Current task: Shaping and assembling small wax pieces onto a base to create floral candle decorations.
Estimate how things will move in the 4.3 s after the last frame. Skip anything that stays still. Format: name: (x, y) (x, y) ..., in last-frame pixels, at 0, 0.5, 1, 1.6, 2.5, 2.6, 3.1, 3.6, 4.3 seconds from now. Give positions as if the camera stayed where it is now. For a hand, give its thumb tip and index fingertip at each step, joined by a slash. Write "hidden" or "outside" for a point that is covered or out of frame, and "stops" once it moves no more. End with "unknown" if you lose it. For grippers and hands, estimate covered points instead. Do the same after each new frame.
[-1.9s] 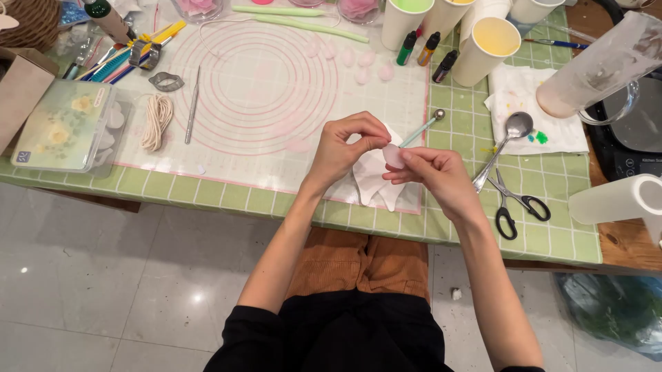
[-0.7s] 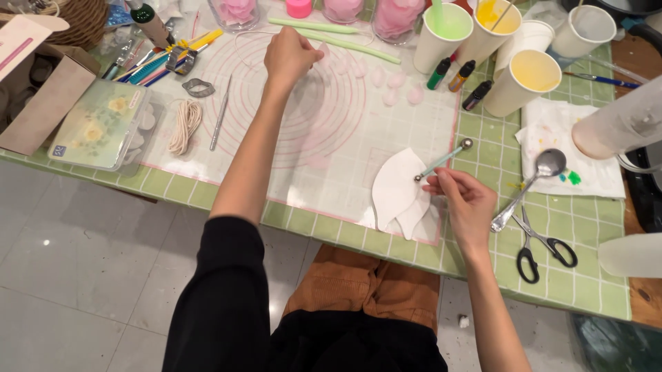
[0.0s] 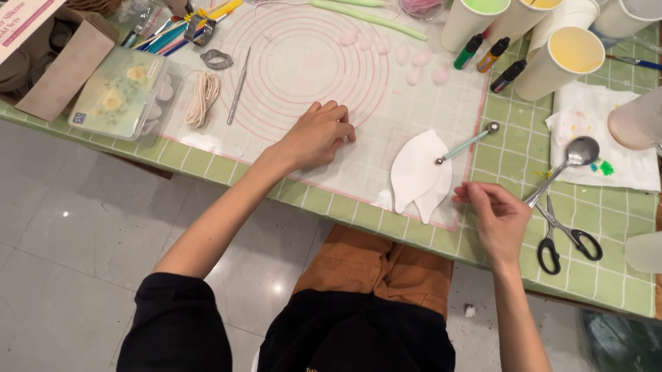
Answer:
white petal-shaped silicone mold half: (417, 168) (419, 170) (458, 164) (520, 144) (483, 134) (481, 135) (477, 142) (473, 150) (446, 170)
left hand: (338, 145)/(348, 144) (339, 142)/(351, 142) (341, 140)/(354, 141) (342, 139)/(351, 140) (438, 181)/(441, 164) (436, 183)/(440, 165) (428, 186)/(434, 179) (432, 176)/(429, 173) (418, 162)/(414, 142)
right hand: (473, 187)/(466, 184) (395, 217)/(415, 178) (488, 177)/(468, 174) (574, 152)/(534, 171) (515, 139)/(496, 139) (512, 140)/(495, 135) (504, 149)/(488, 141) (487, 161)/(482, 146) (433, 220)/(441, 193)

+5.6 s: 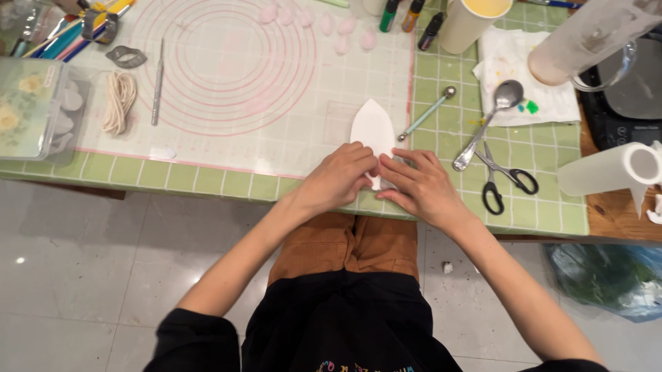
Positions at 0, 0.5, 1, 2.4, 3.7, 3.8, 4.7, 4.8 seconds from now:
left hand: (367, 179)/(372, 169) (367, 191)/(371, 178) (373, 186)/(377, 159) (373, 160)/(373, 151) (365, 158)/(376, 151) (364, 158)/(375, 151) (366, 161)/(372, 145) (360, 153)/(369, 146)
right hand: (381, 198)/(381, 170) (390, 187)/(381, 171) (378, 174)/(379, 159) (383, 164)/(381, 152) (395, 159)/(389, 148) stops

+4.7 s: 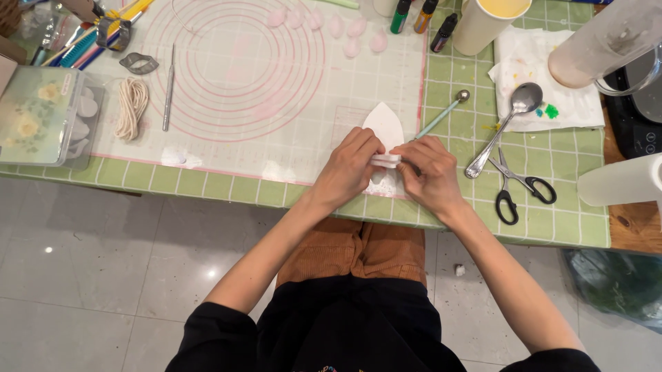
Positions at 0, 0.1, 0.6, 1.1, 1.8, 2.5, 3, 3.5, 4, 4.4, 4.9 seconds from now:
white petal-shaped silicone mold half: (385, 130) (383, 130) (381, 131) (383, 128) (385, 128) (382, 128) (383, 131) (387, 132) (386, 130) (385, 132) (367, 128)
white petal-shaped silicone mold half: (385, 165) (383, 166) (378, 166) (382, 163) (387, 162) (384, 166) hidden hidden hidden hidden (387, 143)
left hand: (373, 168)/(378, 152) (367, 159)/(375, 153) (374, 173)/(377, 152) (361, 152)/(370, 150) (370, 156)/(385, 146) (386, 179)/(391, 143) (372, 153)/(376, 150) (386, 174)/(384, 160) (401, 150)/(391, 149) (391, 160)/(383, 154) (371, 126)/(359, 117)
right hand: (401, 164)/(395, 153) (401, 165)/(395, 152) (403, 161)/(397, 151) (405, 163)/(398, 150) (410, 159)/(394, 146) (408, 158)/(391, 146) (434, 145)/(416, 152) (418, 161)/(396, 172) (409, 167)/(389, 174) (407, 167)/(390, 173) (396, 180)/(385, 166)

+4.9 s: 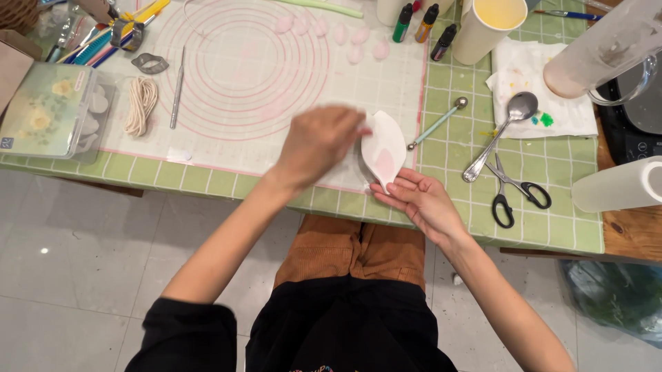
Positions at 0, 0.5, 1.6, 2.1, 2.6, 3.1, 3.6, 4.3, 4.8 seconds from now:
pink wax petal: (384, 163) (385, 156) (432, 171) (483, 172) (437, 154) (423, 158) stops
white petal-shaped silicone mold half: (364, 129) (339, 150) stops
teal ball-tipped modeling tool: (437, 124) (437, 124) (437, 124) (436, 116) (401, 151) (390, 158) (390, 166) (392, 169) (392, 155)
left hand: (369, 130)/(358, 121) (383, 184)/(380, 164) (429, 186)/(429, 174) (429, 120)/(422, 120) (402, 159)/(392, 152) (389, 161)/(373, 171) (385, 171)/(379, 168) (380, 176)/(384, 175) (388, 160)/(382, 161)
right hand: (393, 184)/(382, 171) (390, 182)/(385, 166) (470, 143)/(414, 125) (499, 152)/(491, 130) (482, 122)/(435, 100) (460, 127)/(421, 119) (469, 128)/(427, 112) (465, 127)/(415, 107) (474, 132)/(419, 114)

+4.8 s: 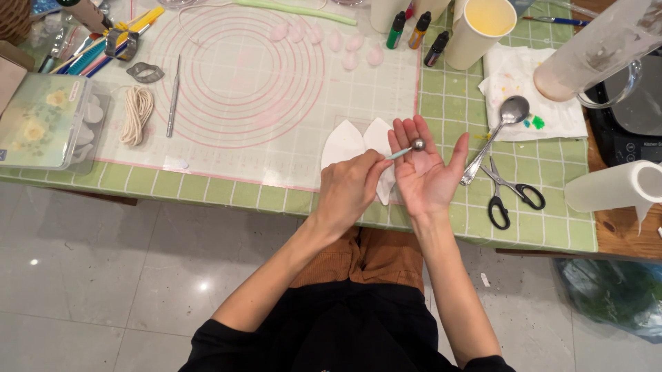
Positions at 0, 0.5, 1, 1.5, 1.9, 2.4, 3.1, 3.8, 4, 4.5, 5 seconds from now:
pink wax petal: (421, 162) (420, 163) (421, 163) (420, 161) (414, 161) (414, 156) (471, 154) (395, 138) (391, 156) (385, 166) (381, 168)
teal ball-tipped modeling tool: (391, 158) (391, 168) (392, 173) (387, 171) (386, 170) (389, 159) (427, 138) (422, 150) stops
left hand: (387, 163)/(381, 165) (381, 179)/(384, 179) (390, 180)/(391, 181) (382, 173)/(377, 175) (386, 173)/(378, 172) (382, 162)/(379, 167) (418, 141)/(416, 134) (392, 131)/(386, 129) (383, 152)/(390, 144) (377, 155)/(381, 154) (373, 152)/(375, 153)
right hand: (470, 134)/(415, 118) (469, 134)/(399, 115) (474, 128)/(418, 105) (471, 128)/(422, 107) (457, 128)/(408, 107) (417, 130)/(413, 105) (470, 144)/(498, 98) (396, 137)/(382, 134) (395, 160)/(381, 164) (389, 165)/(372, 168) (385, 165)/(369, 166)

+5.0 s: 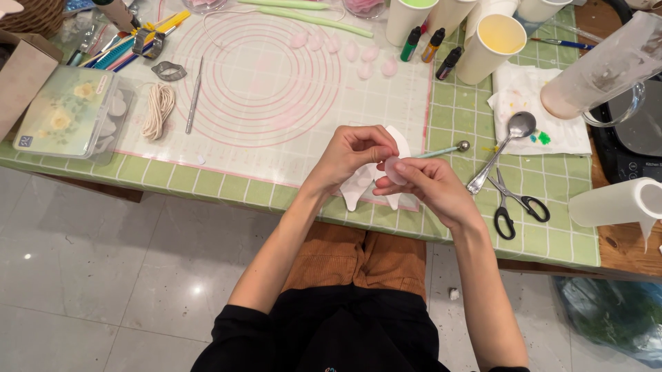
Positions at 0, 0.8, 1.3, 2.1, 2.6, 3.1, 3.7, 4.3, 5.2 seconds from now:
pink wax petal: (396, 169) (396, 146) (398, 145) (335, 77) stops
teal ball-tipped modeling tool: (433, 154) (433, 154) (433, 154) (423, 162) (445, 160) (457, 159) stops
left hand: (390, 153)/(392, 154) (389, 143)/(384, 143) (389, 150)/(382, 150) (324, 63)/(314, 61) (245, 71)/(252, 69) (275, 129)/(287, 124) (278, 130)/(288, 130) (284, 128)/(291, 131) (286, 125)/(294, 130)
right hand: (401, 166)/(384, 168) (405, 155)/(400, 145) (401, 155)/(397, 148) (418, 174)/(411, 161) (449, 166)/(440, 161) (410, 185)/(399, 175) (422, 190)/(411, 178) (372, 217)/(369, 191) (364, 222)/(353, 208)

